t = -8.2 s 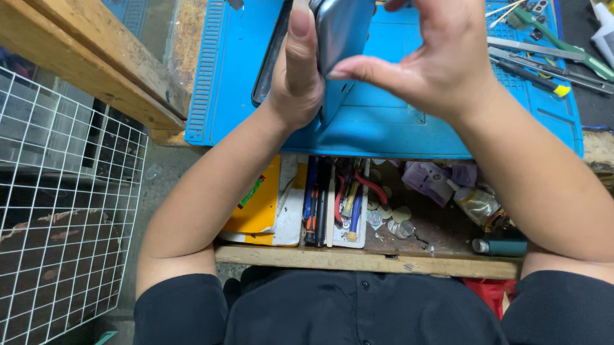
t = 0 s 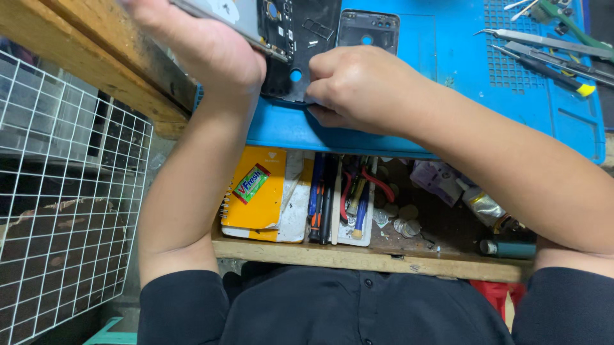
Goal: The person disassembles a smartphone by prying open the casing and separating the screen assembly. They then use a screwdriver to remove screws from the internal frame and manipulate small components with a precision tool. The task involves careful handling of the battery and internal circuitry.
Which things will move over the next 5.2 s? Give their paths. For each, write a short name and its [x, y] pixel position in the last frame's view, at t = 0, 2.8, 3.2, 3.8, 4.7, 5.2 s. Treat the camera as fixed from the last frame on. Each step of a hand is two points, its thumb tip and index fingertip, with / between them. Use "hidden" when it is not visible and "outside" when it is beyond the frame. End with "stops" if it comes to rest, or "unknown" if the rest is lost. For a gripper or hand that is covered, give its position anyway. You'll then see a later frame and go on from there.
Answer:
opened smartphone with white battery: [240, 17] [325, 7] [440, 20] [467, 103] [455, 113] [453, 110]
black screwdriver with yellow cap: [552, 72] [552, 72] [552, 72] [552, 72] [552, 72] [592, 69]
small metal retaining bracket: hidden [328, 17] [365, 54] [418, 106] [411, 112] [413, 111]
left hand: [136, 17]/outside outside [383, 48]/outside [391, 159]/[428, 61] [398, 147]/[413, 74] [400, 148]/[414, 79]
right hand: [319, 114]/[318, 101] [340, 46]/[355, 15] [441, 45]/[451, 9] [506, 99]/[527, 55] [591, 94]/[599, 76] [589, 94]/[601, 86]

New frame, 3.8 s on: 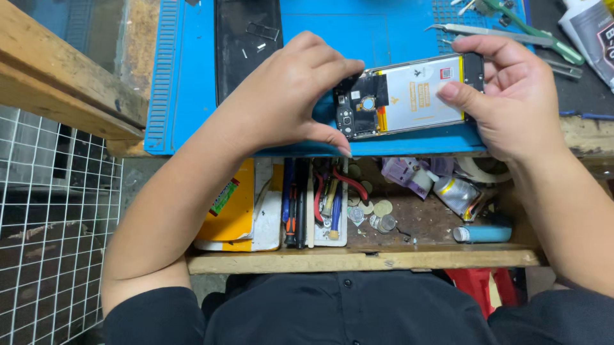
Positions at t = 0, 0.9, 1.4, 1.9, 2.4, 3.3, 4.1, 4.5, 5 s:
opened smartphone with white battery: [409, 96] [400, 106] stops
black screwdriver with yellow cap: [493, 57] [493, 57] [515, 51] [500, 57] [500, 56] [409, 30] [410, 39] stops
left hand: [343, 158]/[361, 61] [351, 146]/[353, 74] [353, 147]/[355, 79] [352, 146]/[369, 100] [354, 144]/[371, 99] [350, 141]/[354, 104] [353, 138]/[367, 85] [353, 136]/[368, 95] [360, 122]/[368, 90]
right hand: [443, 88]/[456, 45] [525, 74]/[529, 56] [525, 73]/[534, 64] [531, 63]/[533, 64] [538, 62]/[535, 62] [394, 51]/[429, 7] [401, 29]/[405, 42] [404, 28]/[406, 37] [405, 27]/[407, 36]

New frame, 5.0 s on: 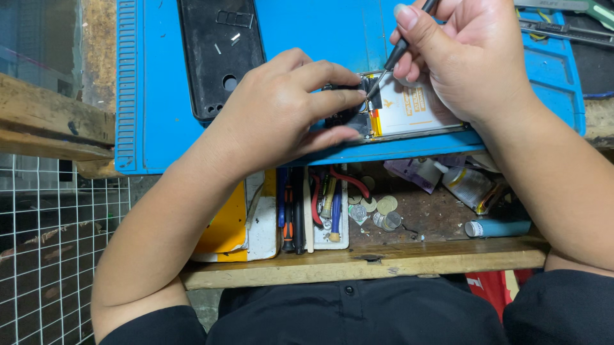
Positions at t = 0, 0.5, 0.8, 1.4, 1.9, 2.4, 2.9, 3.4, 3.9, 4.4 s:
black screwdriver with yellow cap: [405, 43] [413, 42] [411, 42] [409, 49] [394, 63] [387, 61] [395, 52] [397, 61] [398, 55] [386, 76]
left hand: [352, 133]/[360, 96] [346, 123]/[346, 103] [350, 146]/[347, 104] [348, 148]/[346, 105] [347, 147]/[344, 105] [346, 145]/[345, 106] [347, 147]/[345, 106] [347, 149]/[346, 109] [345, 149]/[347, 107] [345, 153]/[346, 112]
right hand: [404, 13]/[407, 23] [417, 6]/[419, 13] [403, 42]/[429, 14] [395, 64]/[423, 4] [375, 80]/[387, 30] [386, 68]/[377, 30] [395, 73]/[411, 29] [391, 68]/[404, 37] [396, 61]/[406, 41] [378, 81]/[385, 53]

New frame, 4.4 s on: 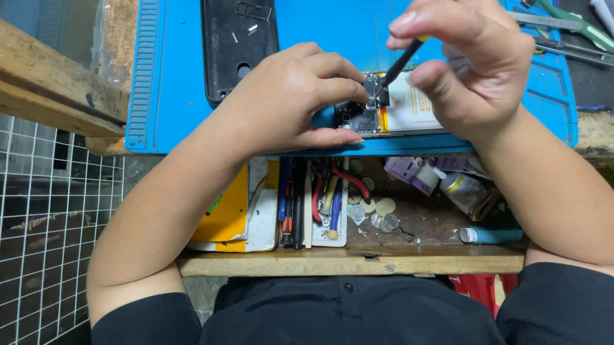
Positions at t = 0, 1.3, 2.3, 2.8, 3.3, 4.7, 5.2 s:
black screwdriver with yellow cap: [402, 62] [404, 56] [405, 48] [404, 57] [406, 62] [437, 36] [457, 26]
left hand: [355, 140]/[359, 101] [354, 150]/[359, 100] [351, 143]/[361, 100] [351, 142]/[360, 99] [352, 142]/[361, 100] [360, 114]/[360, 84] [319, 64]/[310, 63]
right hand: [394, 67]/[403, 40] [399, 55]/[406, 13] [396, 61]/[402, 20] [397, 80]/[400, 31] [407, 69]/[410, 41] [419, 58]/outside [421, 49]/outside

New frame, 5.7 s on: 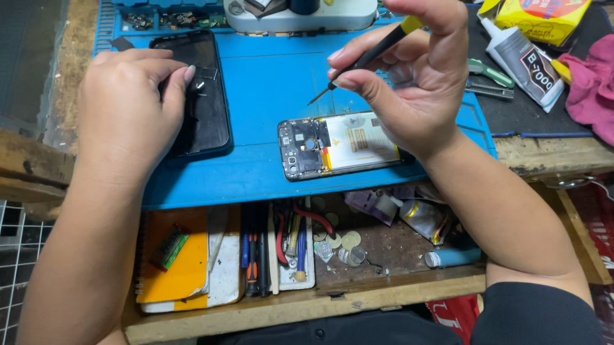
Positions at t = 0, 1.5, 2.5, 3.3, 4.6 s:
black screwdriver with yellow cap: [370, 56] [329, 98] [345, 65] [337, 66] [330, 89]
left hand: [186, 76]/[179, 69] [321, 190]/[292, 72] [316, 203]/[277, 62] [316, 197]/[280, 65] [317, 195]/[285, 66]
right hand: [344, 75]/[398, 12] [326, 117]/[327, 62] [332, 79]/[336, 10] [325, 77]/[331, 20] [318, 84]/[315, 53]

